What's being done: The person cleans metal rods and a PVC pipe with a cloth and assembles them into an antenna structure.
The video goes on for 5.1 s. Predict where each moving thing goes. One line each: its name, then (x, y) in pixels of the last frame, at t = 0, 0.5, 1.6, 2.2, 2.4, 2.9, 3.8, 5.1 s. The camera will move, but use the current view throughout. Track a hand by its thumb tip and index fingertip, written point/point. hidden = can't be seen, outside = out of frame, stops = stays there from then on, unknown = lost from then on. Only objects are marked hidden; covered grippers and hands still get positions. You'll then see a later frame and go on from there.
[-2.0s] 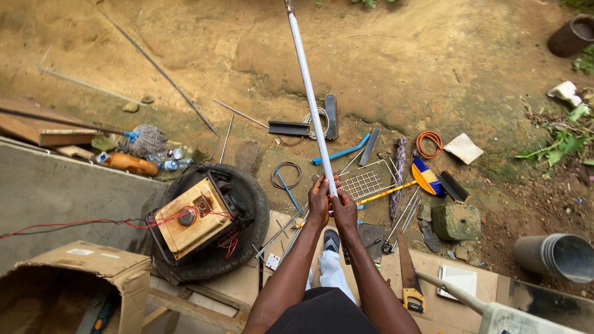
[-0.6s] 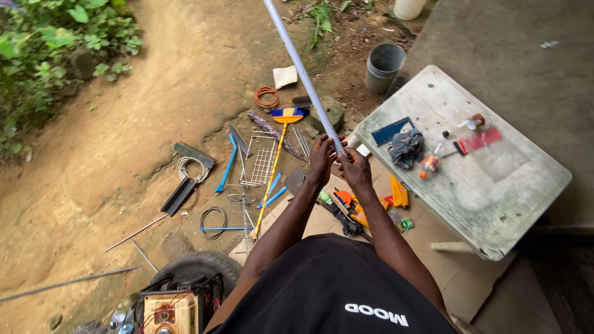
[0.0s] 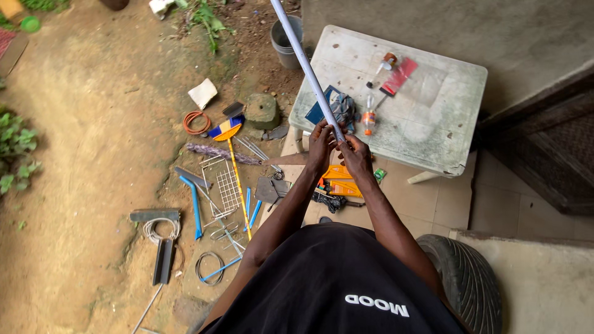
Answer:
white pipe with rusty ends: (307, 70) (350, 82) (311, 94) (308, 76) (316, 66) outside outside outside
blue-grey patterned cloth: (342, 110) (342, 110) (341, 103) (348, 92) (341, 70) (337, 28) (315, 119) (322, 141)
left hand: (329, 127)/(334, 123) (350, 136)/(355, 134) (316, 121)/(317, 116) (312, 107)/(313, 99) (316, 99)/(318, 91) (325, 53)/(331, 48) outside outside
right hand: (340, 142)/(338, 139) (356, 157)/(356, 154) (330, 122)/(342, 100) (350, 92)/(356, 88) (349, 66)/(356, 55) (328, 25)/(341, 16) (308, 115)/(319, 99) (336, 145)/(338, 142)

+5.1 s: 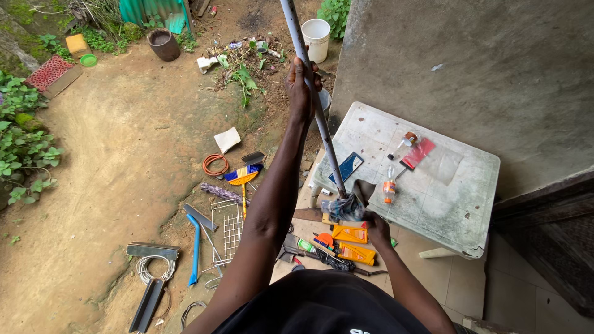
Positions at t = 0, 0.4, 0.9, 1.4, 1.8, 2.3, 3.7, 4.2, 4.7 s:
white pipe with rusty ends: (304, 60) (311, 60) (327, 81) (372, 59) (355, 63) (344, 51) (348, 98) (349, 113) (356, 110)
blue-grey patterned cloth: (349, 204) (363, 195) (363, 133) (396, 18) (347, 55) (334, 84) (352, 97) (341, 166) (348, 153)
left hand: (298, 60)/(307, 48) (300, 56)/(314, 42) (322, 93)/(332, 91) (352, 109)/(364, 112) (349, 79)/(357, 95) (333, 92)/(338, 90) (338, 53)/(346, 64) unknown
right hand: (363, 210)/(364, 207) (380, 177)/(365, 172) (394, 111)/(383, 109) (384, 29)/(385, 25) outside (343, 49)/(366, 26) (337, 83)/(353, 60) (340, 160)/(359, 133) (348, 148)/(366, 125)

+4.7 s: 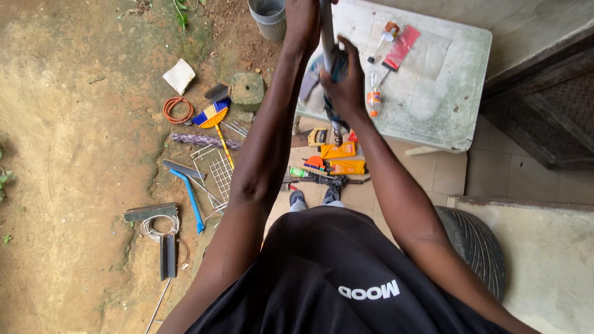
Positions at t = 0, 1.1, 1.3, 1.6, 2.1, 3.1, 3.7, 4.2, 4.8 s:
white pipe with rusty ends: (326, 19) (347, 14) (340, 17) (325, 18) (305, 20) (295, 51) (301, 51) (322, 58) (353, 96)
blue-grey patterned cloth: (325, 82) (338, 116) (338, 117) (330, 122) (347, 149) (350, 95) (346, 91) stops
right hand: (325, 75)/(343, 39) (336, 107)/(348, 91) (337, 106)/(346, 94) (326, 127)/(337, 110) (350, 121)/(358, 127) (346, 80)/(361, 75) (341, 82)/(343, 74) (353, 91)/(354, 90) (373, 138)/(377, 138)

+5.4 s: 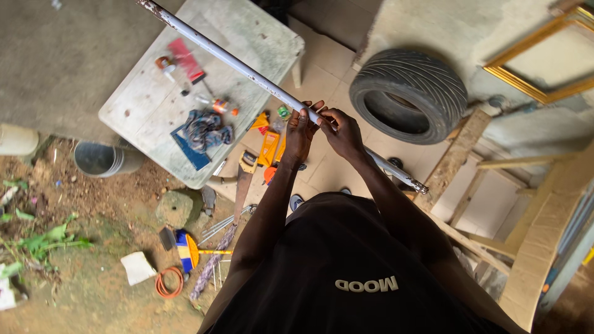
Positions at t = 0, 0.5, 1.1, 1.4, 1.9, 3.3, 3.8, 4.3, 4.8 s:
white pipe with rusty ends: (285, 97) (376, 90) (453, 110) (467, 129) (507, 193) outside outside (573, 218) (565, 217)
left hand: (302, 111)/(311, 104) (388, 110)/(398, 109) (452, 138)/(459, 141) (463, 150)/(467, 155) (495, 205)/(494, 214) outside outside/(588, 231) (573, 211)/(554, 197) (574, 211)/(567, 192)
right hand: (319, 121)/(322, 115) (401, 126)/(405, 120) (462, 155)/(463, 154) (468, 167)/(469, 168) (491, 221)/(490, 224) outside outside (556, 238)/(567, 240) (547, 242)/(563, 239)

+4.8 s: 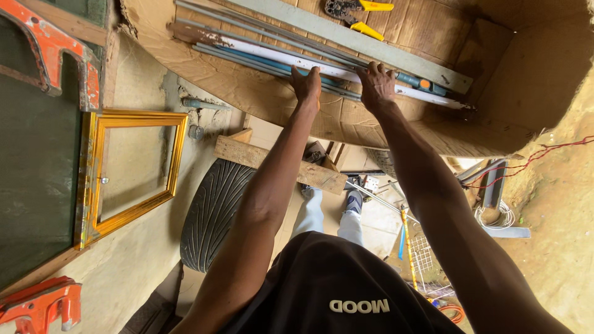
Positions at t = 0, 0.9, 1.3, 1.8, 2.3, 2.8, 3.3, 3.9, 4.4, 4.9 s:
left hand: (318, 68)/(292, 65) (324, 96)/(327, 88) (338, 145)/(340, 137) (336, 204)/(336, 192) (296, 271)/(294, 259) outside outside (329, 311)/(327, 298) (379, 269)/(379, 260) (367, 227)/(368, 222)
right hand: (364, 86)/(357, 68) (344, 103)/(340, 93) (357, 154)/(351, 142) (360, 211)/(350, 197) (313, 287)/(303, 272) outside outside (341, 325)/(332, 312) (392, 273)/(386, 264) (376, 227)/(372, 222)

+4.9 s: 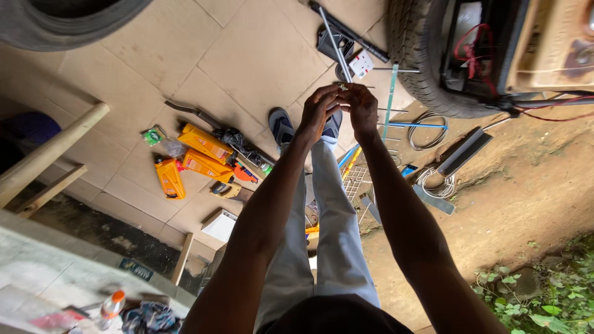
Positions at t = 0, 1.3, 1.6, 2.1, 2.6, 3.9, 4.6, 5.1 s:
black long-handled crimping tool: (350, 33) (342, 42) (323, 28) (250, 59) (160, 141) outside outside outside
left hand: (332, 92)/(337, 87) (314, 55)/(316, 50) (297, 50)/(299, 44) (255, 71)/(254, 58) (182, 148)/(172, 127) outside outside outside
right hand: (348, 93)/(346, 86) (326, 32)/(324, 33) (297, 22)/(298, 20) (246, 61)/(244, 53) (164, 146)/(158, 132) outside outside (165, 329)/outside

